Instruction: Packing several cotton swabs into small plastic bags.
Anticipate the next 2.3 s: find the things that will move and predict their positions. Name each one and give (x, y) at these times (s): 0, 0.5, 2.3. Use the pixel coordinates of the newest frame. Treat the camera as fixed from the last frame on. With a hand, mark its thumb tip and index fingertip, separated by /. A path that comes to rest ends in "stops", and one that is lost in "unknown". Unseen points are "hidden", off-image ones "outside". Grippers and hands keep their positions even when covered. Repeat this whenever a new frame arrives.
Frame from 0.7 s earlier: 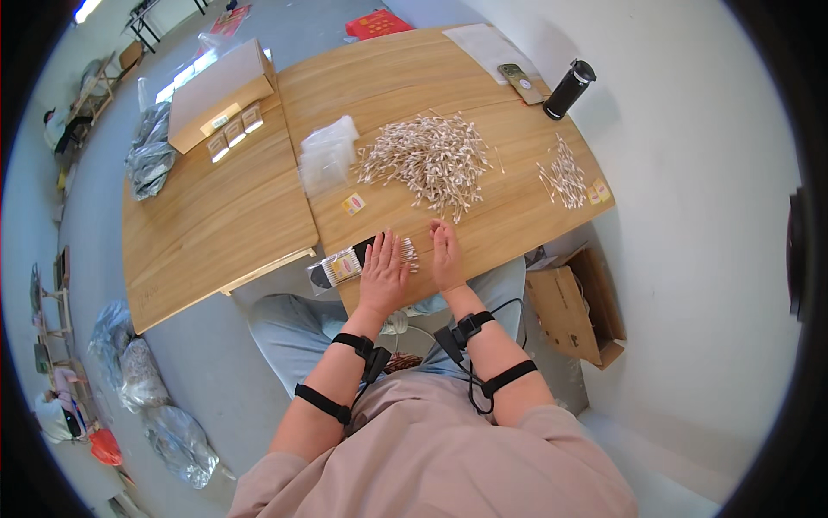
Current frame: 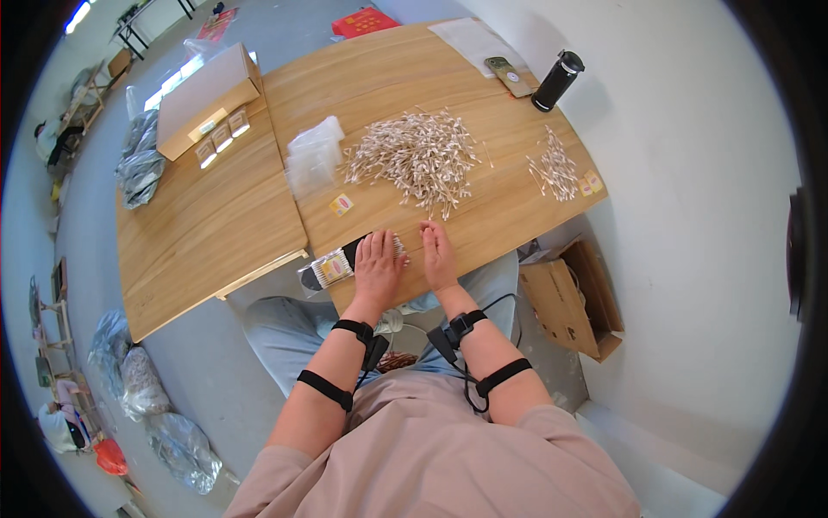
right hand: (426, 230)/(422, 224) (427, 230)/(420, 227) (408, 247)/(408, 245)

